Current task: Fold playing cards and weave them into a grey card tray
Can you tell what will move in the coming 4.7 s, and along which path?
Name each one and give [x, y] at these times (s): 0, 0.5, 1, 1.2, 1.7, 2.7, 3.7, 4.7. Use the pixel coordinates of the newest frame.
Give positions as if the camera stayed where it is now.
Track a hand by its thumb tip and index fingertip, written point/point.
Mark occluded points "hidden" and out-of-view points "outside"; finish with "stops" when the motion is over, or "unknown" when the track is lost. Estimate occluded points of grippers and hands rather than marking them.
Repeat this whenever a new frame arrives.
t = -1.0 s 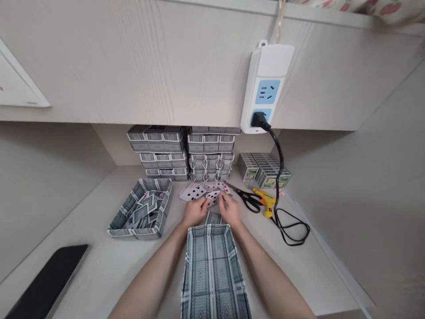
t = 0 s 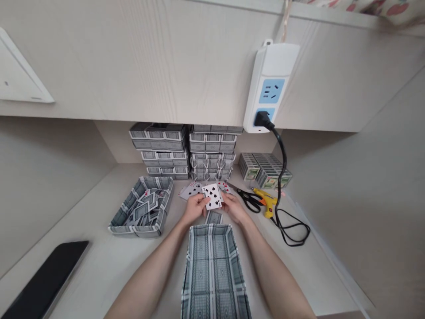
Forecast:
left hand: [210, 198]/[206, 206] [211, 200]/[206, 208] [215, 202]/[212, 208] [215, 201]/[213, 207] [204, 195]/[205, 191] [201, 195]/[203, 192] [204, 197]/[207, 192] [204, 198]/[207, 192]
right hand: [222, 194]/[218, 198] [217, 198]/[220, 208] [220, 195]/[216, 193] [221, 193]/[216, 195] [214, 197]/[211, 192] [209, 202]/[209, 198] [215, 197]/[212, 196] [215, 197]/[211, 197]

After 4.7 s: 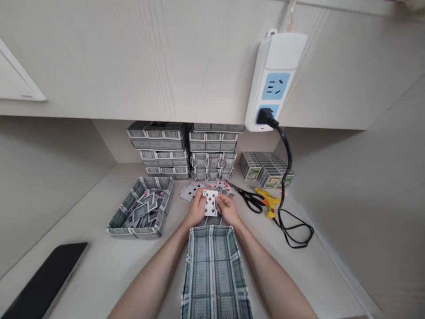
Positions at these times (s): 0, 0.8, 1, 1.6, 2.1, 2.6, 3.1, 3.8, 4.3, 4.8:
left hand: [205, 198]/[208, 192] [206, 197]/[208, 195] [205, 197]/[208, 196] [204, 197]/[208, 198] [205, 198]/[209, 199] [211, 198]/[208, 197] [212, 201]/[211, 203] stops
right hand: [216, 197]/[212, 197] [217, 197]/[215, 196] [217, 198]/[215, 197] [219, 194]/[216, 198] [215, 198]/[217, 205] [216, 198]/[217, 204] [216, 200]/[217, 205] [215, 199]/[218, 206] [217, 196]/[217, 205] [213, 199]/[218, 209]

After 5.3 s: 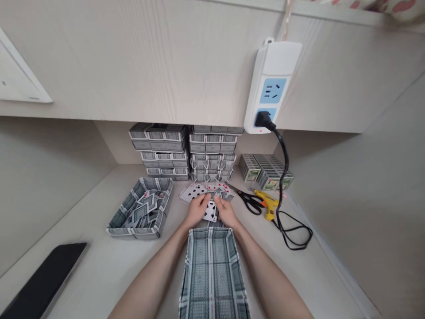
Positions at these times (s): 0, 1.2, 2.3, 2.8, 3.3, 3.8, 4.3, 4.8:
black-suit playing cards: [211, 210] [211, 211] [208, 195] [212, 201] [210, 198] [210, 200] stops
left hand: [210, 198]/[208, 206] [211, 198]/[208, 207] [208, 197]/[205, 200] [212, 201]/[209, 205] [202, 192]/[206, 199] [206, 197]/[208, 198] stops
right hand: [216, 198]/[214, 209] [214, 200]/[217, 210] [217, 198]/[213, 200] [220, 196]/[217, 194] [217, 198]/[217, 201] [215, 200]/[217, 197] stops

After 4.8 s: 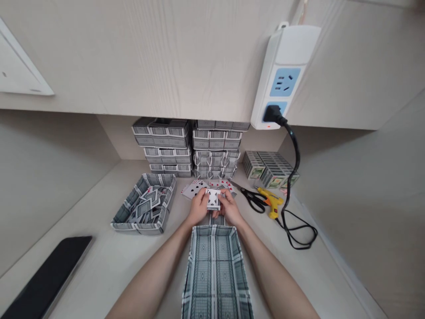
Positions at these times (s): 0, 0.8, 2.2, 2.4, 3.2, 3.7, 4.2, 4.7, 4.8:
black-suit playing cards: [213, 199] [212, 198] [211, 208] [213, 208] [212, 212] stops
grey woven card tray: [216, 275] [217, 280] [214, 297] stops
left hand: [208, 196]/[211, 196] [208, 195]/[210, 196] [207, 204]/[208, 203] [207, 206]/[209, 206] [207, 207]/[207, 208] [205, 207]/[206, 207] [210, 206]/[210, 206] stops
right hand: [218, 196]/[218, 194] [212, 230]/[213, 224] [217, 207]/[214, 207] [218, 206]/[215, 205] [218, 208]/[216, 206] [217, 208]/[214, 207] [220, 206]/[218, 205] stops

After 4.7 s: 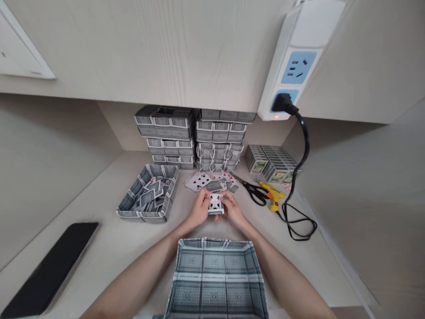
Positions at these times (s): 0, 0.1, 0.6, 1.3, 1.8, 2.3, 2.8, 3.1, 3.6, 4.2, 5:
left hand: [210, 199]/[211, 198] [210, 199]/[212, 197] [215, 196]/[216, 196] [208, 198]/[211, 197] [209, 198]/[210, 199] [210, 199]/[212, 200] [211, 201]/[213, 202] [211, 201]/[213, 203] [216, 200]/[214, 203] [215, 197]/[215, 205] [216, 198]/[217, 206]
right hand: [220, 198]/[219, 197] [220, 198]/[220, 197] [221, 196]/[221, 195] [220, 198]/[220, 196] [220, 200]/[221, 199] [223, 194]/[214, 200] [218, 199]/[211, 209] [218, 199]/[212, 208] [218, 199]/[212, 207] [220, 197]/[213, 205] [218, 200]/[213, 210]

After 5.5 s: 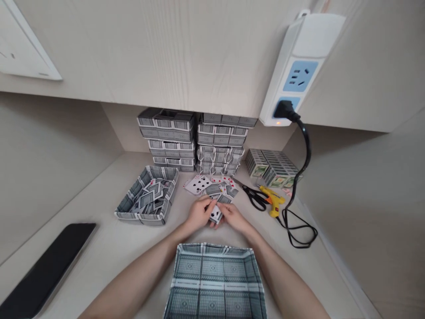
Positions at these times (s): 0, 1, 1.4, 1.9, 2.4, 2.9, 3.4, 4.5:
black-suit playing cards: [216, 214] [215, 212] [215, 211] [216, 203] [217, 205] [216, 205] [217, 209] [225, 199]
left hand: [216, 203]/[214, 212] [213, 203]/[213, 210] [213, 202]/[211, 212] [214, 202]/[214, 192] [209, 201]/[213, 190] [210, 199]/[215, 196] [211, 203]/[217, 198] [206, 197]/[207, 195]
right hand: [217, 204]/[212, 213] [218, 204]/[212, 212] [218, 204]/[211, 213] [215, 205]/[214, 204] [219, 205]/[218, 203] [222, 202]/[215, 204] [218, 207]/[214, 203] [231, 194]/[222, 198]

